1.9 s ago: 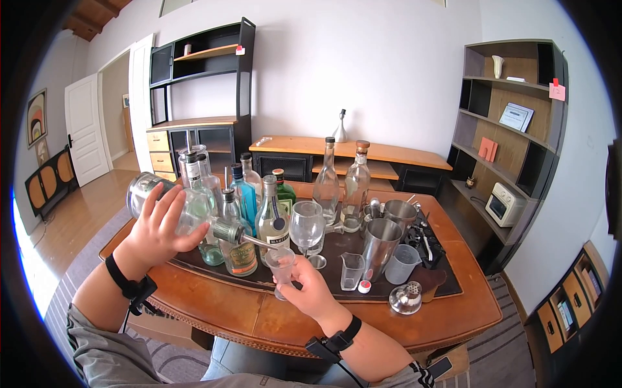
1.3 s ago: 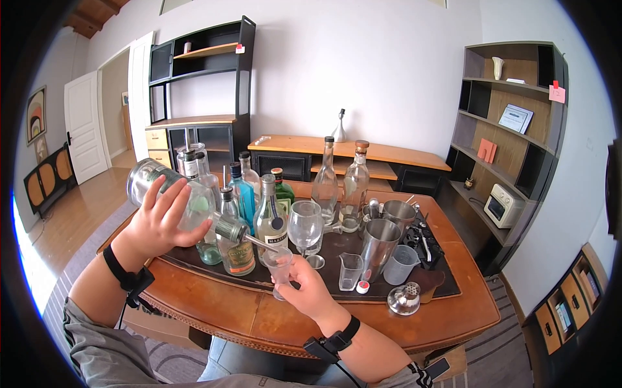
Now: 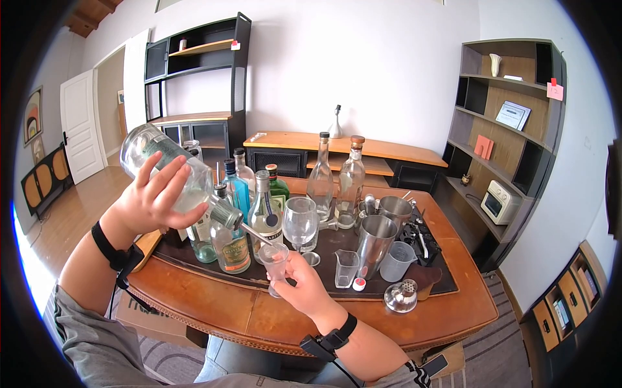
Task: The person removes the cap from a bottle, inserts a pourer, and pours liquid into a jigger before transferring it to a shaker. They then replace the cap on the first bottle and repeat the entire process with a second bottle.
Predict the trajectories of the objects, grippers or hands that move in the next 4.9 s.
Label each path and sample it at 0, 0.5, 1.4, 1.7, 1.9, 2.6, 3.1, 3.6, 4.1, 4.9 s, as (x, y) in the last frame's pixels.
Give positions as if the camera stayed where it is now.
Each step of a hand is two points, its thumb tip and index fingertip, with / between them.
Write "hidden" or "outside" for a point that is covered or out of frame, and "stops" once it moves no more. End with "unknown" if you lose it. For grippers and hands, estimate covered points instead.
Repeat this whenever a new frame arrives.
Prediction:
clear glass bottle with pourer: (175, 175) (175, 174) (193, 203) (204, 219) (226, 225) (256, 248) (262, 251) (262, 250) (263, 251) (261, 246)
clear plastic jigger: (276, 268) (276, 268) (287, 259) (294, 257) (300, 250) (386, 182) (405, 202) (398, 201) (406, 178) (325, 195)
left hand: (184, 195)/(205, 205) (181, 191)/(203, 202) (202, 220)/(221, 220) (205, 246)/(220, 217) (236, 256)/(212, 202) (266, 273)/(241, 230) (271, 276)/(247, 233) (272, 275)/(248, 233) (272, 278)/(249, 236) (271, 271)/(249, 228)
right hand: (273, 282)/(272, 258) (274, 282)/(272, 257) (282, 272)/(285, 246) (287, 268)/(290, 244) (293, 261)/(299, 238) (381, 203)/(394, 180) (417, 217)/(411, 198) (413, 207)/(401, 196) (408, 198)/(409, 178) (337, 200)/(348, 202)

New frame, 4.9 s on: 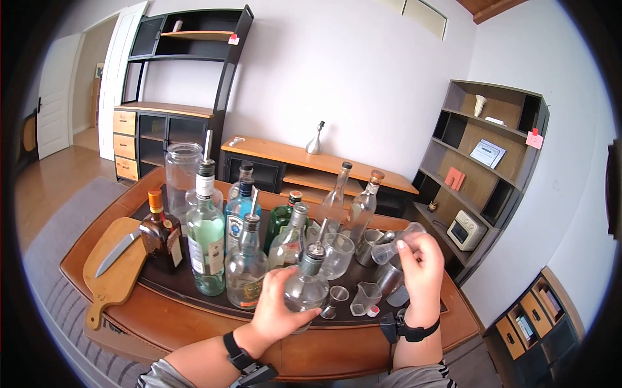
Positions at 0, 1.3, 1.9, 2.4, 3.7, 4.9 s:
clear plastic jigger: (398, 244) hidden (344, 274) stops
right hand: (398, 246)/(408, 248) (342, 261)/(348, 262) (351, 270)/(356, 266) (415, 256)/(416, 256) (354, 250)/(360, 248) (356, 247)/(361, 243)

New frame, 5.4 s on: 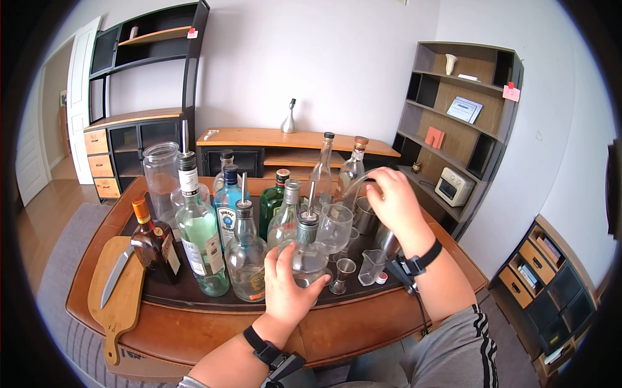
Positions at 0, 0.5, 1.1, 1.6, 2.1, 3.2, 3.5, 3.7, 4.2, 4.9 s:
steel shaker tin: (387, 242) (387, 242) (395, 234) (396, 232) (403, 228) (379, 296) (386, 299) stops
steel shaker strainer lid: (423, 278) (423, 278) (423, 278) (423, 278) (423, 278) (423, 278) (423, 278) (421, 280) (431, 268) (372, 279)
metal spring coil: (356, 183) (429, 193) hidden hidden hidden (375, 287) (375, 287) (375, 287) (375, 287) hidden
right hand: (372, 188)/(373, 177) (452, 190)/(455, 177) (399, 230)/(398, 222) (401, 239)/(406, 228) (405, 236)/(415, 231) (375, 317)/(381, 298) (423, 272)/(424, 251) (423, 274)/(429, 258) (434, 270)/(443, 253) (373, 283)/(376, 253)

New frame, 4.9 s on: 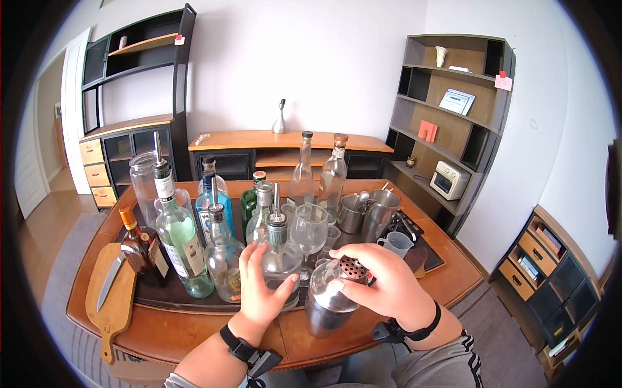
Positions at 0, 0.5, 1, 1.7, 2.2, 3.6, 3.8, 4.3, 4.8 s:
steel shaker tin: (327, 312) (327, 312) (329, 328) (424, 233) (430, 212) (425, 193) (438, 204) (424, 196) (436, 201)
steel shaker strainer lid: (339, 281) (330, 278) (330, 282) (481, 175) (472, 155) (455, 142) (474, 150) (437, 141) (458, 142)
right hand: (340, 286)/(341, 255) (329, 278)/(325, 256) (323, 310)/(347, 255) (441, 251)/(497, 194) (461, 220)/(476, 158) (431, 180)/(467, 158) (451, 197)/(474, 157) (423, 179)/(454, 152) (446, 193)/(462, 156)

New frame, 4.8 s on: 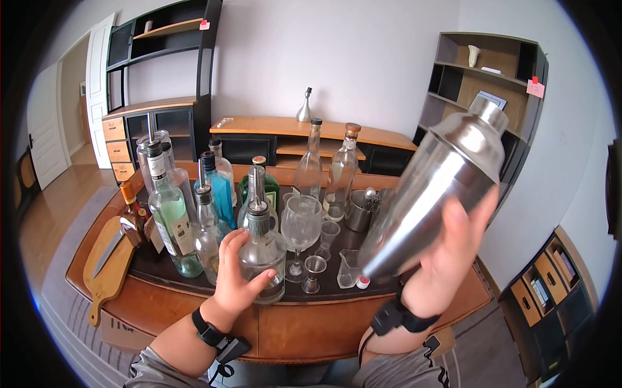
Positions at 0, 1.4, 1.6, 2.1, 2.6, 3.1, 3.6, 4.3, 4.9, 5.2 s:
steel shaker tin: (426, 211) (413, 216) (406, 202) (413, 208) (420, 214) (416, 215) (413, 212) (421, 234) (418, 233) (421, 236)
steel shaker strainer lid: (473, 136) (452, 131) (435, 131) (456, 130) (458, 135) (446, 135) (439, 135) (460, 145) (455, 144) (461, 147)
right hand: (450, 201)/(480, 156) (442, 196)/(462, 151) (410, 178)/(454, 147) (434, 191)/(462, 151) (444, 196)/(469, 153) (436, 192)/(467, 153) (418, 187)/(460, 151) (454, 223)/(468, 158) (441, 223)/(470, 158) (450, 229)/(476, 161)

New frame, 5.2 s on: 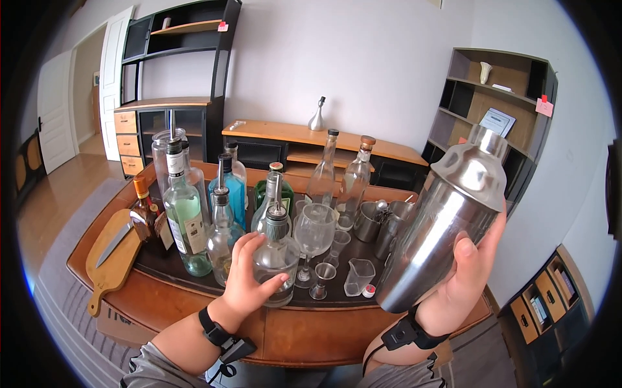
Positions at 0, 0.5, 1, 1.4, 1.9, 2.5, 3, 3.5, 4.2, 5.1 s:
clear glass bottle with pourer: (276, 257) (275, 257) (270, 257) (266, 256) (261, 255) (243, 244) (241, 242) stops
steel shaker tin: (434, 246) (430, 237) (437, 237) (440, 232) (443, 234) (446, 236) (447, 238) (421, 246) (276, 279) (287, 285)
steel shaker strainer lid: (474, 167) (465, 162) (475, 162) (476, 160) (478, 162) (482, 165) (483, 166) (452, 163) (297, 243) (312, 248)
right hand: (462, 240)/(486, 179) (453, 224)/(483, 180) (460, 221)/(486, 178) (461, 218)/(487, 179) (463, 221)/(488, 180) (468, 224)/(491, 183) (469, 226)/(491, 184) (441, 237)/(463, 173) (291, 258)/(324, 181) (321, 213)/(332, 206)

